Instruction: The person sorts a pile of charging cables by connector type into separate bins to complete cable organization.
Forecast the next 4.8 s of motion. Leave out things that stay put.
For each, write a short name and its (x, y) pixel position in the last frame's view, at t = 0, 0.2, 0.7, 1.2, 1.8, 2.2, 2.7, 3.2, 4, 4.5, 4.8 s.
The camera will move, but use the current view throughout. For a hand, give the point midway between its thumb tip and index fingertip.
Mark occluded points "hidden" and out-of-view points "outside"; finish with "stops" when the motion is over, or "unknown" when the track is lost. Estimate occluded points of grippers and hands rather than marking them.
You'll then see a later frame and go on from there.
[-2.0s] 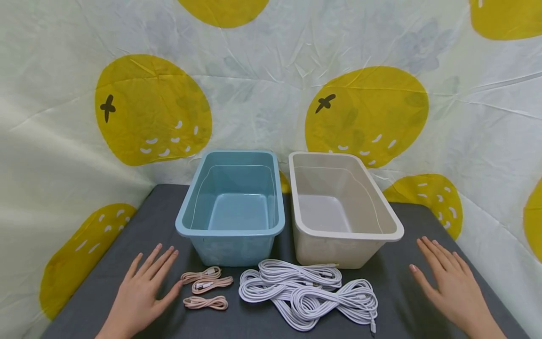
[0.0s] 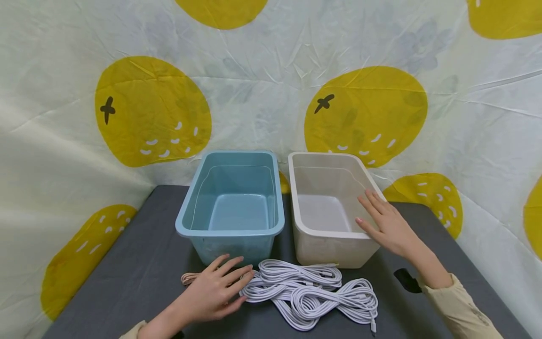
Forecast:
white coiled charging cable: (298, 274) (298, 274) (298, 274) (298, 274) (298, 274) (297, 275) (295, 275) (288, 274) (275, 270) (271, 261) (270, 246)
left hand: (256, 288) (262, 287) (276, 290) (295, 285) (299, 282) (300, 280) (297, 279) (289, 278) (271, 274) (266, 265) (262, 251)

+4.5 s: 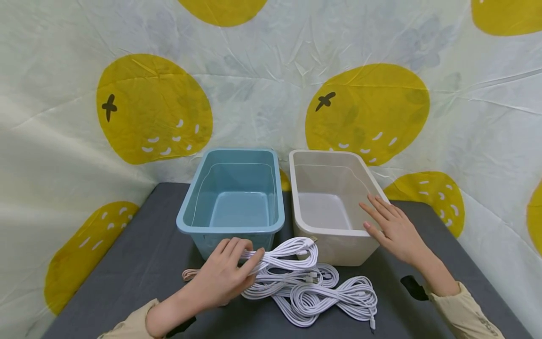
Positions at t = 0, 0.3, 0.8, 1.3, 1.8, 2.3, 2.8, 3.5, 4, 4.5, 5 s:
white coiled charging cable: (271, 258) (269, 243) (273, 216) (285, 195) (301, 177) (317, 169) (320, 166) (326, 165) (324, 221) stops
left hand: (265, 262) (262, 248) (267, 219) (282, 196) (299, 178) (316, 170) (320, 168) (331, 162) (336, 166) (328, 173) (310, 186)

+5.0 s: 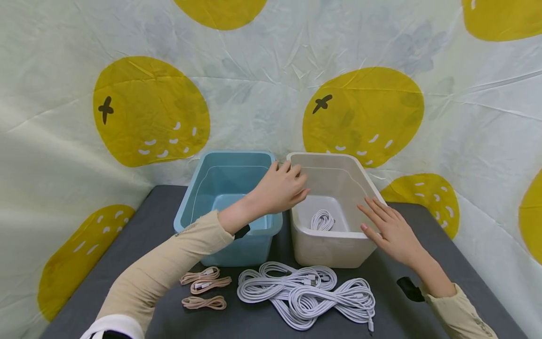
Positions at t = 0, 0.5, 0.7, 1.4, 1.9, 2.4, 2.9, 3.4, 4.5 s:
left hand: (308, 188) (293, 200) (288, 207) (285, 245) (307, 278) (325, 297) (330, 306) (331, 311) (329, 301)

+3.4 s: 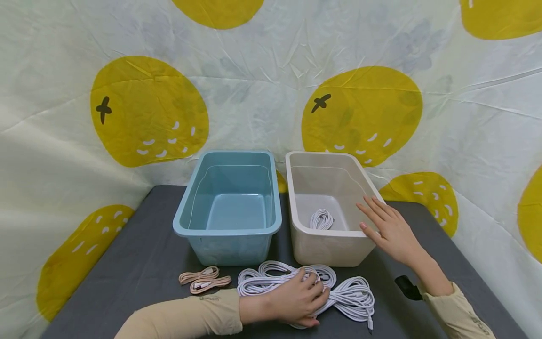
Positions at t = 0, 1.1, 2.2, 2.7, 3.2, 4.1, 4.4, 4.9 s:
white coiled charging cable: (331, 297) (329, 296) (312, 285) (301, 281) (284, 275) (272, 259) (272, 245) (276, 207)
left hand: (330, 310) (328, 300) (314, 293) (303, 290) (284, 280) (268, 266) (267, 254) (272, 218)

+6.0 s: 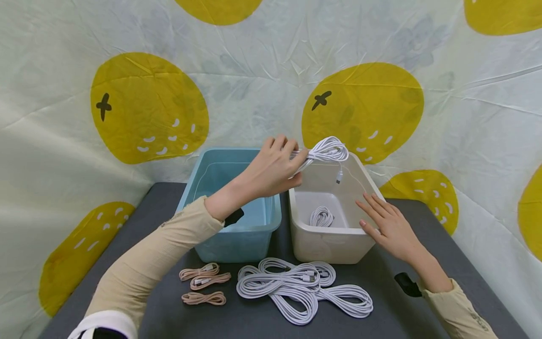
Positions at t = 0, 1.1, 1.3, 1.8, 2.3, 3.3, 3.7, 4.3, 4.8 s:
white coiled charging cable: (308, 155) (323, 152) (324, 153) (323, 154) (318, 211) stops
left hand: (307, 162) (325, 162) (326, 163) (328, 163) (336, 161) (331, 166) (326, 175) (311, 200) (306, 221)

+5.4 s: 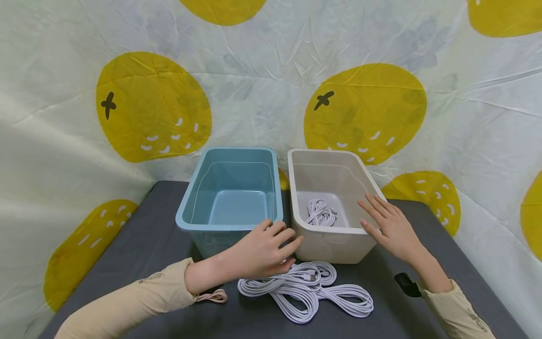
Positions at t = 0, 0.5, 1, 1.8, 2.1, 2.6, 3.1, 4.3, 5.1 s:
white coiled charging cable: (279, 280) (279, 280) (279, 280) (280, 279) (280, 280) (280, 279) (281, 279) (279, 266) (278, 235)
left hand: (303, 251) (300, 272) (294, 288) (292, 289) (291, 287) (291, 288) (294, 287) (290, 273) (288, 241)

